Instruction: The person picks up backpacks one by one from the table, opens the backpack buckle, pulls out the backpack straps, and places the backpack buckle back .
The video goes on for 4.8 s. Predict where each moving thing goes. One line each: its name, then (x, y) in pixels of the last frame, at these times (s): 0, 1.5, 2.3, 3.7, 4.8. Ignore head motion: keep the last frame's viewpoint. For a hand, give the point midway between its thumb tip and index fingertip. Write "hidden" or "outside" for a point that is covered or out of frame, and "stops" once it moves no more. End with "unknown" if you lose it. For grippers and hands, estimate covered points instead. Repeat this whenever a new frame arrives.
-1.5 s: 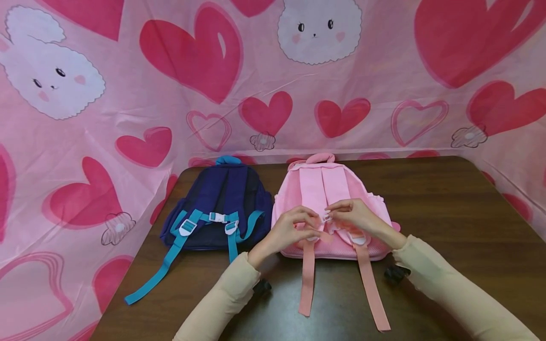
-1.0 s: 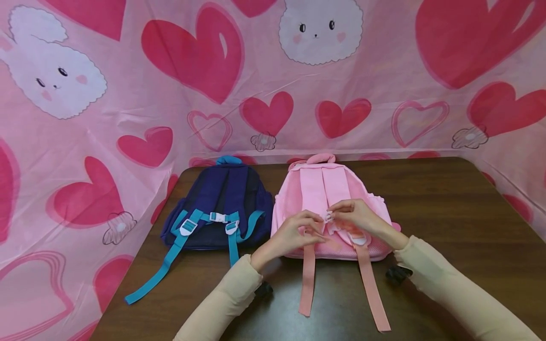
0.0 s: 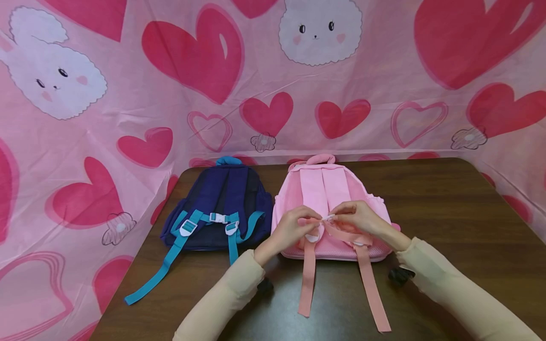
right hand: (332, 218) (333, 220) (337, 225) (340, 227) (342, 230)

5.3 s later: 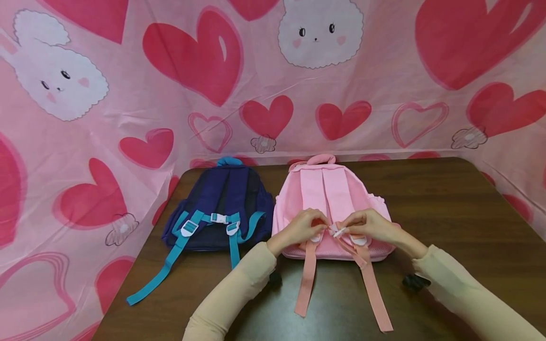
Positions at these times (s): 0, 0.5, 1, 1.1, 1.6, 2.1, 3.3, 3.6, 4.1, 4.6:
left hand: (329, 228) (334, 234) (333, 233) (333, 233) (332, 231) (332, 228) (323, 218) (323, 218) stops

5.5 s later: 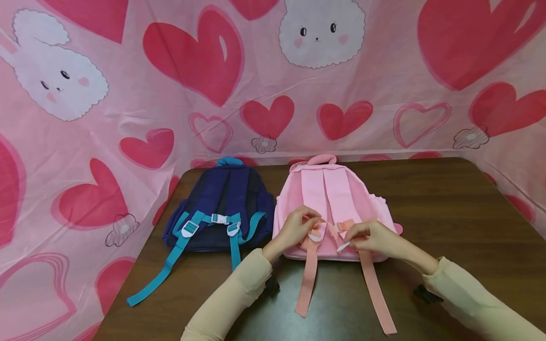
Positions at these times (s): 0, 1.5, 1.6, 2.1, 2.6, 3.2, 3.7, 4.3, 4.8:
pink backpack: (332, 210) (332, 210) (332, 210) (331, 210) (332, 209) (332, 210) (342, 210) (362, 210) (374, 210)
left hand: (321, 220) (306, 238) (304, 239) (296, 245) (296, 246) (297, 247) (307, 246) (329, 245) (341, 245)
right hand: (350, 247) (364, 235) (363, 236) (363, 240) (363, 245) (363, 245) (374, 244) (398, 244) (413, 241)

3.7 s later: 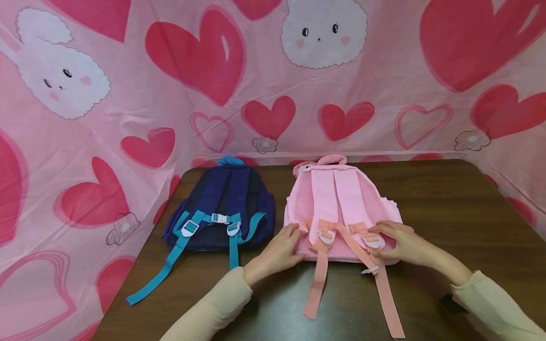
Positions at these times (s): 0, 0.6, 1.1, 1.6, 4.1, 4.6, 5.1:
pink backpack: (342, 211) (362, 211) (375, 211) (391, 211) (450, 206) (454, 206) (455, 205)
left hand: (308, 246) (330, 246) (341, 246) (359, 246) (426, 243) (430, 242) (412, 235)
right hand: (375, 246) (398, 245) (414, 243) (433, 241) (501, 238) (506, 237) (466, 219)

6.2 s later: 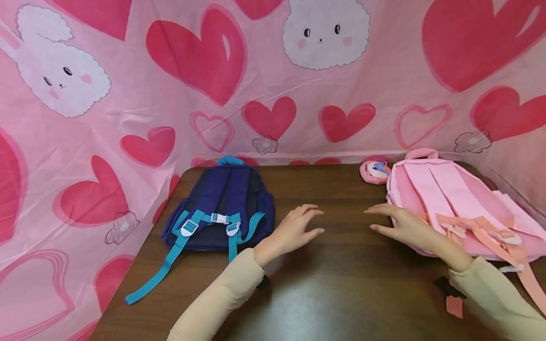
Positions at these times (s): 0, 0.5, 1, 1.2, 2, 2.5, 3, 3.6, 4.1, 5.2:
navy backpack with teal straps: (223, 208) (223, 208) (223, 208) (223, 208) (223, 208) (222, 208) (222, 208) (223, 209) (226, 209) (255, 209)
left hand: (325, 223) (280, 223) (246, 224) (234, 224) (203, 225) (194, 227) (187, 228) (186, 233) (189, 233) (220, 236)
right hand: (370, 221) (340, 223) (308, 225) (297, 227) (261, 229) (248, 229) (240, 229) (242, 235) (245, 236) (280, 236)

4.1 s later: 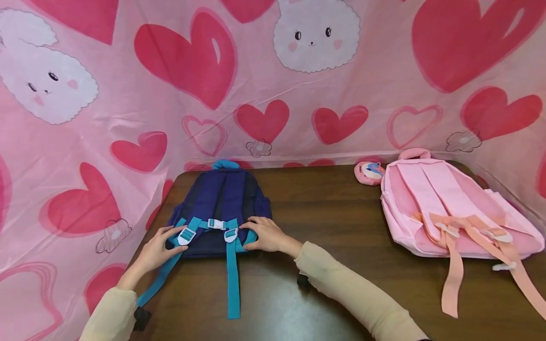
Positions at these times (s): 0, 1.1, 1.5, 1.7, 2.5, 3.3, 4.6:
navy backpack with teal straps: (220, 213) (249, 213) (260, 212) (264, 212) (287, 211) (309, 211) (321, 212)
left hand: (183, 239) (214, 241) (226, 241) (230, 241) (255, 241) (280, 243) (291, 231)
right hand: (240, 240) (276, 240) (289, 239) (293, 239) (320, 239) (348, 241) (357, 231)

